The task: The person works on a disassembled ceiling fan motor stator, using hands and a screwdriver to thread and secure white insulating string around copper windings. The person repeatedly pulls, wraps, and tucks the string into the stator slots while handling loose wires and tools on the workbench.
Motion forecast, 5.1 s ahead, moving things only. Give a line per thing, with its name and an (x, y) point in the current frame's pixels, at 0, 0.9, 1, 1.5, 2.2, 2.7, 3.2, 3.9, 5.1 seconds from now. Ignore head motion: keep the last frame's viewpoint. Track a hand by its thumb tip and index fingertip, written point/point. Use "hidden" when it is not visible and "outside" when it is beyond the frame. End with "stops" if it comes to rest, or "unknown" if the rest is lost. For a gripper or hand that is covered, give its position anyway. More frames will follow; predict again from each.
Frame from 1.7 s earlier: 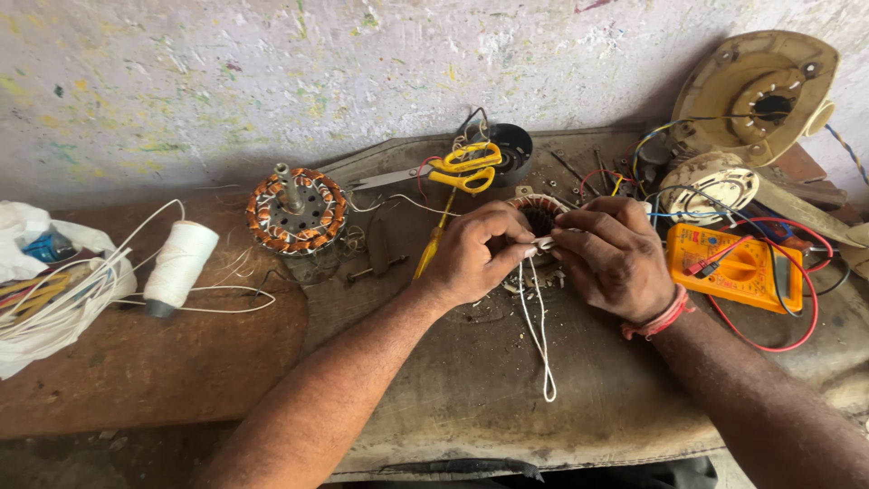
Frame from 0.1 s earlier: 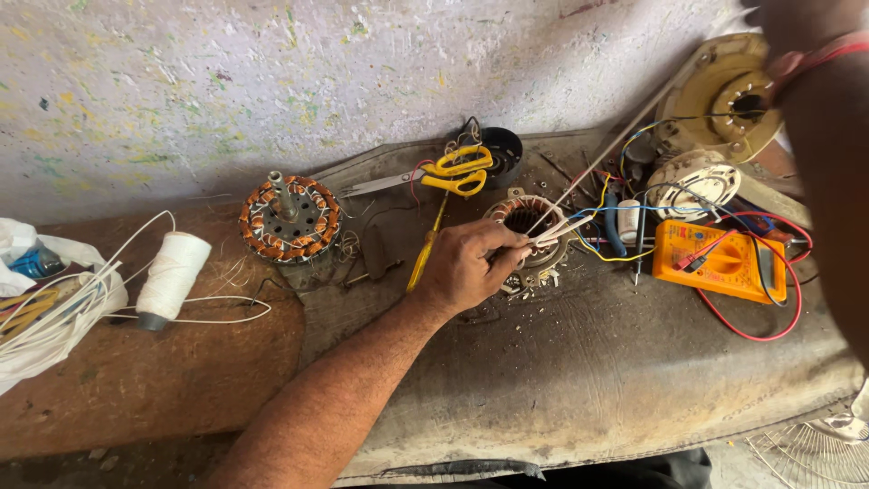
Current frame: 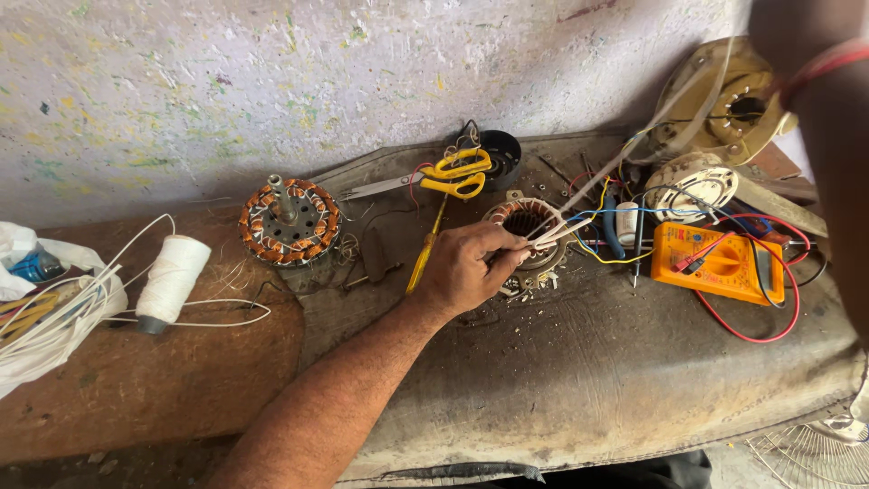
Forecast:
white binding string: (638, 143) (539, 209) (546, 205) (532, 221) (533, 226) (534, 223) (537, 222) (539, 221) (531, 271)
left hand: (527, 253)/(521, 244) (526, 255)/(521, 246) (521, 258)/(518, 246) (511, 263)/(519, 251) (508, 259)/(517, 250) (519, 256)/(518, 248) (517, 251)/(522, 242) (516, 251)/(519, 243) (526, 249)/(518, 240)
right hand: (744, 4)/outside (538, 177)/(557, 197) (553, 153)/(543, 174) (537, 126)/(542, 161) (541, 130)/(546, 167) (548, 129)/(552, 163) (558, 128)/(560, 164) (552, 133)/(560, 163) (561, 290)/(551, 308)

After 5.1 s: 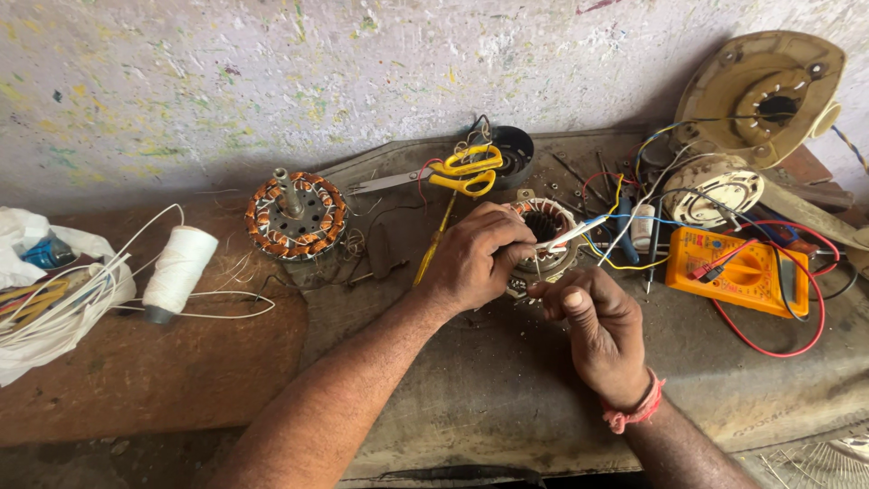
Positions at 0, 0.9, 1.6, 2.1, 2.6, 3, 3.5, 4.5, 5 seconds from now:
white binding string: (540, 272) (607, 260) (699, 262) (615, 302) (596, 336) (574, 336) (557, 325) (557, 325) (544, 318)
left hand: (536, 249)/(528, 240) (517, 302)/(555, 274) (553, 303)/(561, 300) (549, 313)/(558, 282) (549, 275)/(553, 282) (547, 279)/(563, 257) (551, 284)/(557, 276) (529, 293)/(522, 295) (527, 287)/(517, 291)
right hand: (570, 293)/(559, 310) (522, 326)/(543, 324) outside (662, 250)/(624, 212) (620, 309)/(596, 294) (544, 316)/(553, 287) (566, 280)/(572, 278) (562, 290)/(572, 284) (549, 284)/(558, 280)

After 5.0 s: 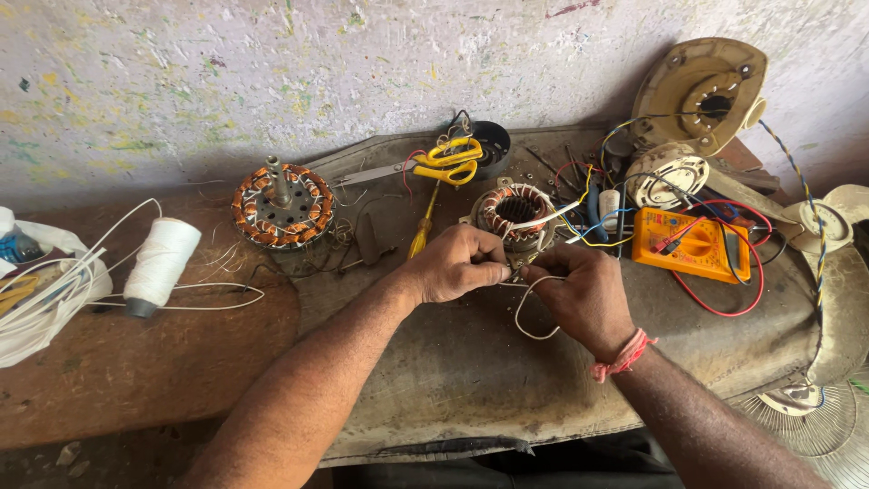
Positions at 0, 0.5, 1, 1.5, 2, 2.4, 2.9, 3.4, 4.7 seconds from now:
white binding string: (521, 304) (517, 305) (520, 303) (511, 303) (510, 303) (517, 304) (530, 310) (536, 296) (571, 286)
left hand: (505, 275)/(496, 280) (506, 277)/(497, 280) (508, 276)/(498, 279) (508, 277)/(507, 273) (504, 277)/(502, 275) (506, 281)/(514, 259) (501, 285)/(520, 256) (518, 270)/(520, 246) (517, 255)/(495, 255)
right hand: (525, 271)/(533, 268) (528, 258)/(536, 256) (531, 252)/(544, 251) (521, 251)/(531, 250) (522, 269)/(526, 256) (534, 271)/(542, 252) (547, 300)/(530, 271) (542, 259)/(547, 242) (543, 328)/(515, 304)

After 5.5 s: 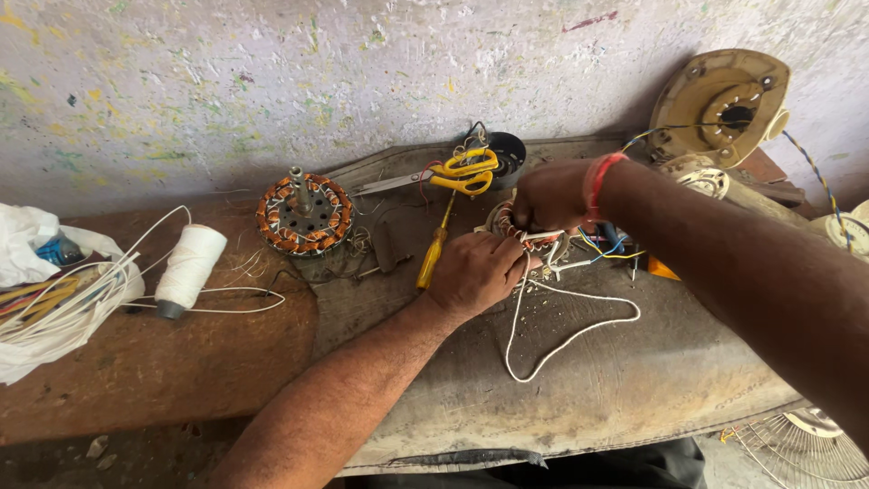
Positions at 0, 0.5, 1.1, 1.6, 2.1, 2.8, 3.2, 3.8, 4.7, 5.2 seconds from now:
white binding string: (557, 333) (557, 335) (554, 332) (581, 225) (588, 236) (574, 239) (526, 311) (538, 297) (531, 260) (540, 232)
left hand: (536, 262)/(514, 256) (531, 276)/(522, 269) (514, 267)/(522, 259) (554, 297)/(555, 285) (512, 240)/(522, 206) (519, 242)/(518, 236) (522, 238)/(520, 235) (526, 243)/(518, 236) stops
right hand: (541, 225)/(534, 239) (538, 223)/(533, 230) (532, 207)/(541, 198) (640, 131)/(642, 127) (575, 223)/(574, 212) (564, 223)/(548, 239) (535, 306)/(524, 283) (557, 218)/(541, 199) (548, 231)/(528, 221) (547, 300)/(528, 278)

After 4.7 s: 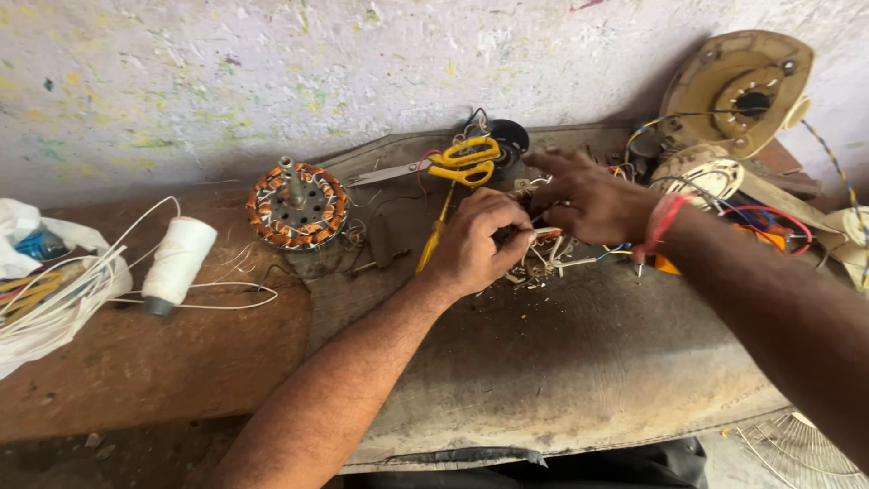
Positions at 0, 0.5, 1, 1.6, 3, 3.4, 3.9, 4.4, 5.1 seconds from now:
white binding string: (532, 251) (542, 224) (547, 213) (541, 250) (540, 248) (541, 248) (536, 242) (535, 246) (534, 224)
right hand: (550, 221)/(530, 211) (549, 294)/(529, 270) (547, 285)/(527, 263) (550, 292)/(556, 284) (545, 262)/(555, 260) (549, 266)/(558, 259) (546, 256)/(544, 246) (529, 275)/(530, 270) (549, 190)/(551, 196)

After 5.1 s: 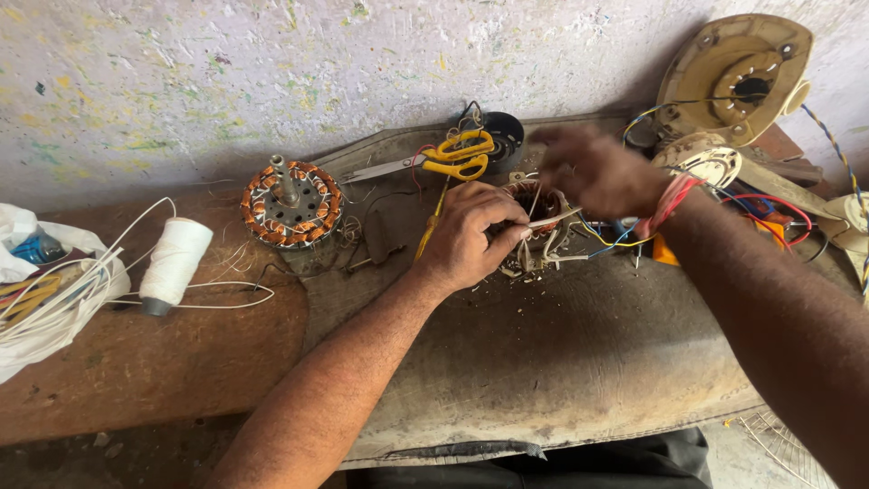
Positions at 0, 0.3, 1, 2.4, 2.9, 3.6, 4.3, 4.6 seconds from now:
white binding string: (532, 217) (532, 212) (549, 206) (521, 242) (560, 157) (538, 204) stops
left hand: (527, 232)/(523, 223) (526, 234)/(521, 225) (515, 229)/(519, 220) (526, 230)/(521, 221) (520, 233)/(522, 219) (524, 233)/(526, 226) (516, 228)/(523, 219) (516, 203)/(484, 185)
right hand: (546, 182)/(549, 189) (545, 164)/(553, 156) (544, 280)/(525, 262) (542, 196)/(537, 197) (596, 90)/(575, 108) (542, 112)/(542, 127) (549, 115)/(548, 130) (569, 115)/(561, 129)

